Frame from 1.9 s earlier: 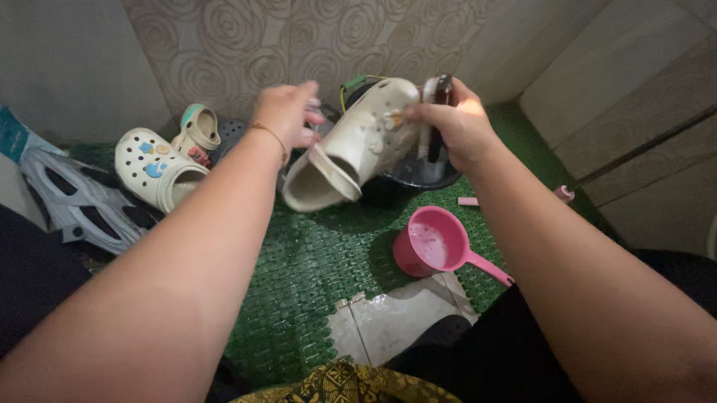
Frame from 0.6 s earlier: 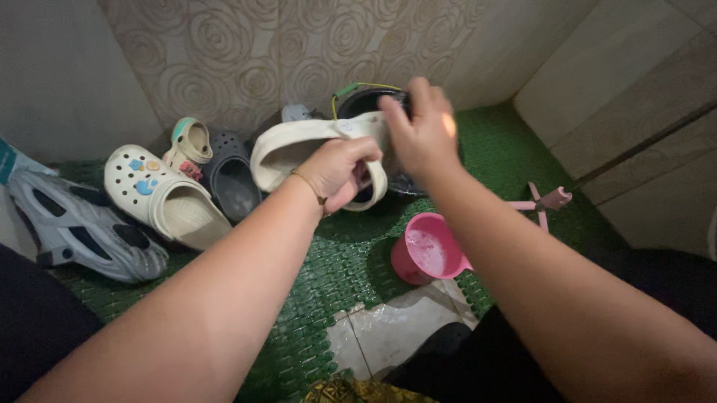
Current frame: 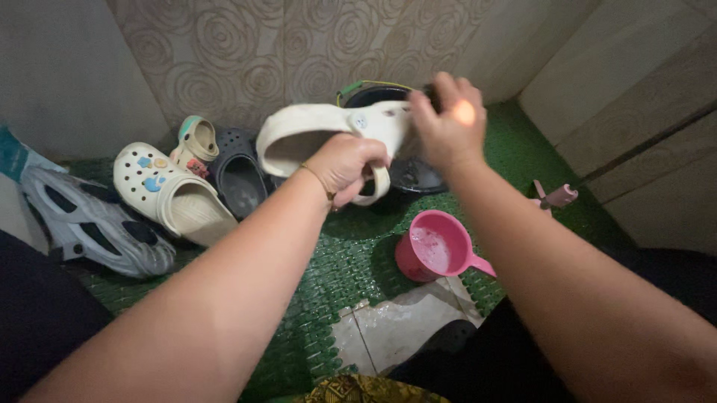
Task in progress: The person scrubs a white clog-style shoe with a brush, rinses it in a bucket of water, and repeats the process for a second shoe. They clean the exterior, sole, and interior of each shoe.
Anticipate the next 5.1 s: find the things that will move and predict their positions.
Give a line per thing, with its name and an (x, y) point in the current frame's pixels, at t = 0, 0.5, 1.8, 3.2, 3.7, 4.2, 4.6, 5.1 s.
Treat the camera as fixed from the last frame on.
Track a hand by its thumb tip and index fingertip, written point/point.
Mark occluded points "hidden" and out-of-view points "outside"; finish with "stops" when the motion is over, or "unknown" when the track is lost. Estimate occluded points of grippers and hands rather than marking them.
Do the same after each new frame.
white clog with orange charms: (336, 137) (334, 140) (355, 105) (289, 108) (317, 135) (345, 157) (354, 159) (374, 141)
brown scrub brush with white bristles: (423, 110) (419, 110) (472, 81) (363, 114) (382, 126) (403, 164) (401, 174) (421, 172)
left hand: (391, 144)/(387, 148) (380, 149)/(378, 159) (352, 98)/(372, 82) (317, 49)/(391, 77) (349, 85)/(404, 107) (398, 133)/(419, 142) (403, 146)/(420, 149) (378, 120)/(415, 121)
right hand: (405, 94)/(428, 92) (409, 92)/(429, 84) (485, 45)/(460, 48) (349, 117)/(371, 90) (376, 112)/(389, 106) (415, 127)/(423, 134) (415, 141)/(415, 146) (437, 143)/(426, 147)

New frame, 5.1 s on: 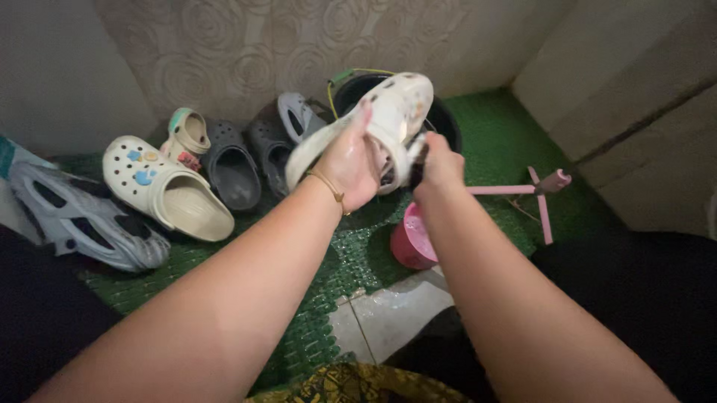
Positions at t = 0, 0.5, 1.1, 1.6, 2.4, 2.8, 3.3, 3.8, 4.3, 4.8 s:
white clog with orange charms: (367, 129) (314, 113) (314, 133) (316, 143) (347, 134) (330, 159) (328, 159) (339, 146) (350, 143) (346, 150)
brown scrub brush with white bristles: (416, 160) (352, 131) (356, 144) (360, 148) (371, 138) (398, 125) (396, 123) (394, 133) (409, 130) (405, 132)
left hand: (371, 107)/(409, 107) (295, 76)/(361, 87) (313, 81)/(375, 105) (308, 97)/(375, 112) (349, 127)/(362, 120) (376, 159)/(387, 153) (377, 169)/(385, 162) (367, 143)/(375, 128) (356, 136)/(362, 124) (342, 134)/(358, 122)
right hand: (431, 130)/(421, 134) (337, 140)/(352, 109) (342, 148)/(360, 123) (342, 155)/(358, 133) (356, 136)/(377, 116) (386, 123)/(410, 108) (389, 122)/(409, 113) (379, 132)/(404, 121) (398, 123)/(421, 117) (394, 125)/(416, 120)

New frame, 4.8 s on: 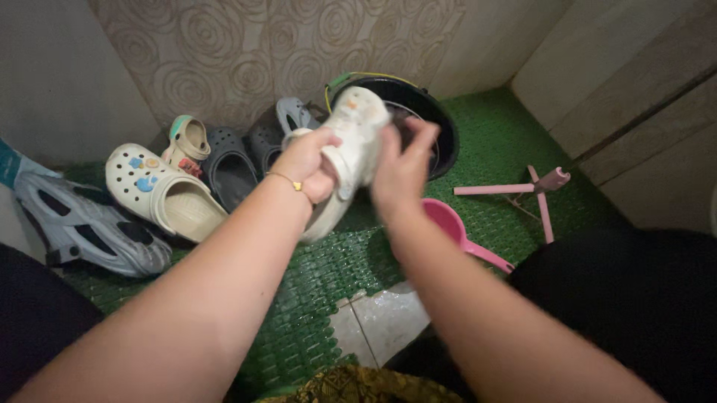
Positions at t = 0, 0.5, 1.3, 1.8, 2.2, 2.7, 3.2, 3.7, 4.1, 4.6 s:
white clog with orange charms: (342, 154) (344, 161) (347, 174) (343, 169) (327, 155) (337, 117) (327, 114) (321, 164) (322, 178) (316, 166)
brown scrub brush with white bristles: (398, 134) (393, 142) (403, 135) (398, 139) (367, 153) (456, 111) (403, 68) (378, 124) (380, 126) (363, 129)
left hand: (337, 138)/(353, 126) (369, 160)/(380, 151) (365, 170)/(373, 159) (359, 168)/(368, 159) (343, 155)/(352, 139) (312, 65)/(361, 74) (314, 77)/(341, 69) (332, 142)/(346, 127) (328, 148)/(340, 134) (323, 147)/(335, 132)
right hand: (387, 129)/(408, 122) (381, 137)/(396, 130) (390, 127)/(411, 123) (386, 132)/(403, 129) (353, 154)/(372, 144) (477, 92)/(465, 98) (393, 52)/(409, 36) (365, 123)/(389, 114) (372, 121)/(394, 117) (356, 132)/(378, 121)

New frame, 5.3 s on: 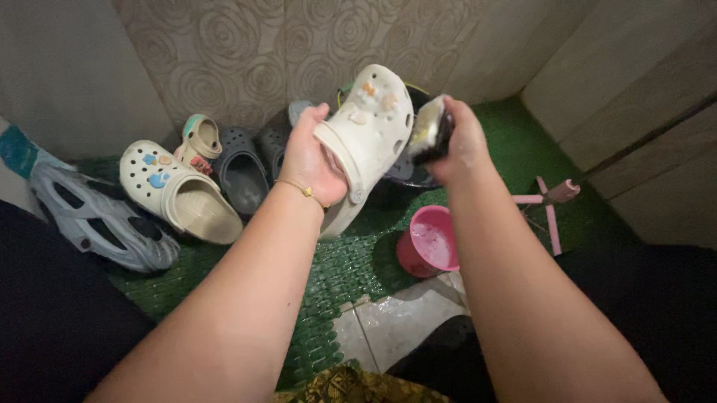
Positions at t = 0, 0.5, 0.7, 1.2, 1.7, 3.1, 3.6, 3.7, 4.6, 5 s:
white clog with orange charms: (358, 146) (340, 112) (329, 130) (327, 129) (346, 146) (307, 157) (313, 156) (312, 158) (309, 165) (311, 164)
brown scrub brush with white bristles: (430, 130) (435, 110) (401, 74) (375, 93) (366, 120) (366, 231) stops
left hand: (323, 102)/(369, 102) (332, 90)/(356, 79) (354, 101)/(374, 103) (353, 113)/(360, 103) (337, 108)/(350, 102) (298, 137)/(309, 131) (295, 135)/(309, 128) stops
right hand: (449, 103)/(430, 107) (443, 77)/(433, 75) (393, 79)/(397, 42) (370, 116)/(364, 76) (359, 106)/(361, 81) (383, 140)/(367, 150) (374, 74)/(367, 83) (392, 146)/(392, 135) (429, 85)/(433, 41) (430, 55)/(432, 17)

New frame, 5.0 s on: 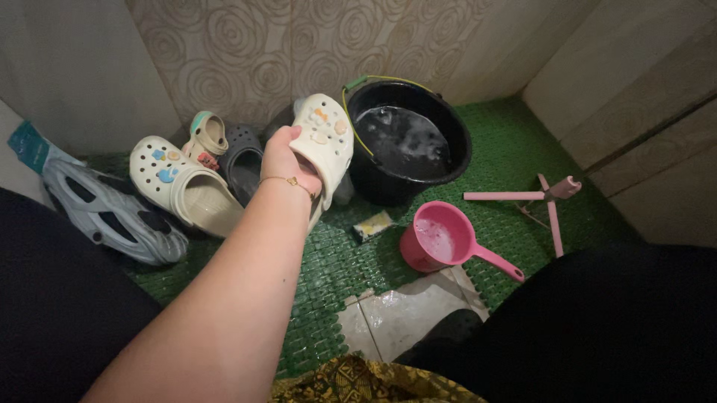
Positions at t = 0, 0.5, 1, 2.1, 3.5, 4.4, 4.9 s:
white clog with orange charms: (319, 154) (320, 153) (312, 140) (289, 130) (339, 208) (329, 205) (322, 198)
brown scrub brush with white bristles: (373, 226) (373, 226) (373, 226) (332, 182) (373, 193) (352, 181) (347, 173)
left hand: (299, 129)/(317, 120) (298, 127)/(316, 117) (295, 129)/(309, 120) (262, 129)/(278, 114) (351, 214)/(350, 181) (339, 209)/(338, 176) (327, 200)/(328, 169)
right hand: (441, 40)/(442, 1) (435, 36)/(432, 11) (395, 76)/(385, 69) (321, 184)/(333, 164) (356, 160)/(358, 165) (340, 157)/(340, 164) (335, 156)/(335, 161)

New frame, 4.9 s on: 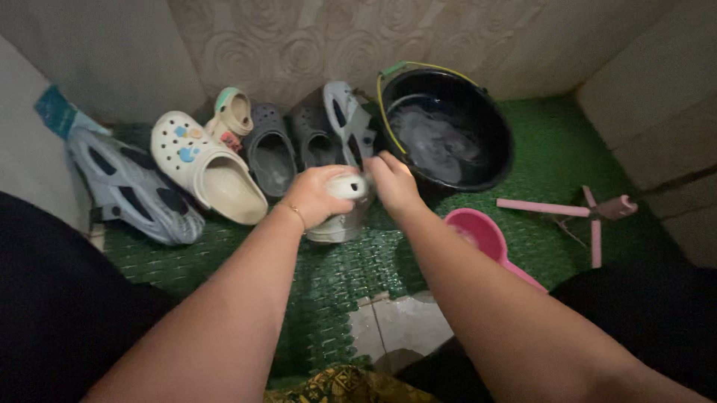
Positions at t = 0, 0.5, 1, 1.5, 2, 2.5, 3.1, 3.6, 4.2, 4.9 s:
white clog with orange charms: (342, 205) (334, 207) (341, 214) (347, 219) (338, 232) (338, 218) (336, 218) (336, 216) (330, 221) (326, 229)
brown scrub brush with white bristles: (371, 179) (375, 207) (372, 182) (385, 194) (347, 184) (368, 201) (362, 197) (368, 202) (339, 184) (323, 166)
left hand: (347, 208)/(352, 174) (336, 213)/(344, 184) (347, 225)/(351, 164) (362, 223)/(339, 177) (364, 213)/(362, 192) (347, 214)/(343, 178) (343, 216)/(340, 177) (341, 213)/(336, 174) (336, 208)/(329, 168) (307, 160)/(323, 164)
right hand: (361, 162)/(361, 166) (368, 171)/(351, 188) (369, 156)/(355, 165) (376, 174)/(375, 160) (337, 188)/(356, 164) (354, 172)/(365, 171) (352, 163)/(351, 162) (355, 159)/(347, 163) (324, 166)/(351, 155) (309, 174)/(333, 153)

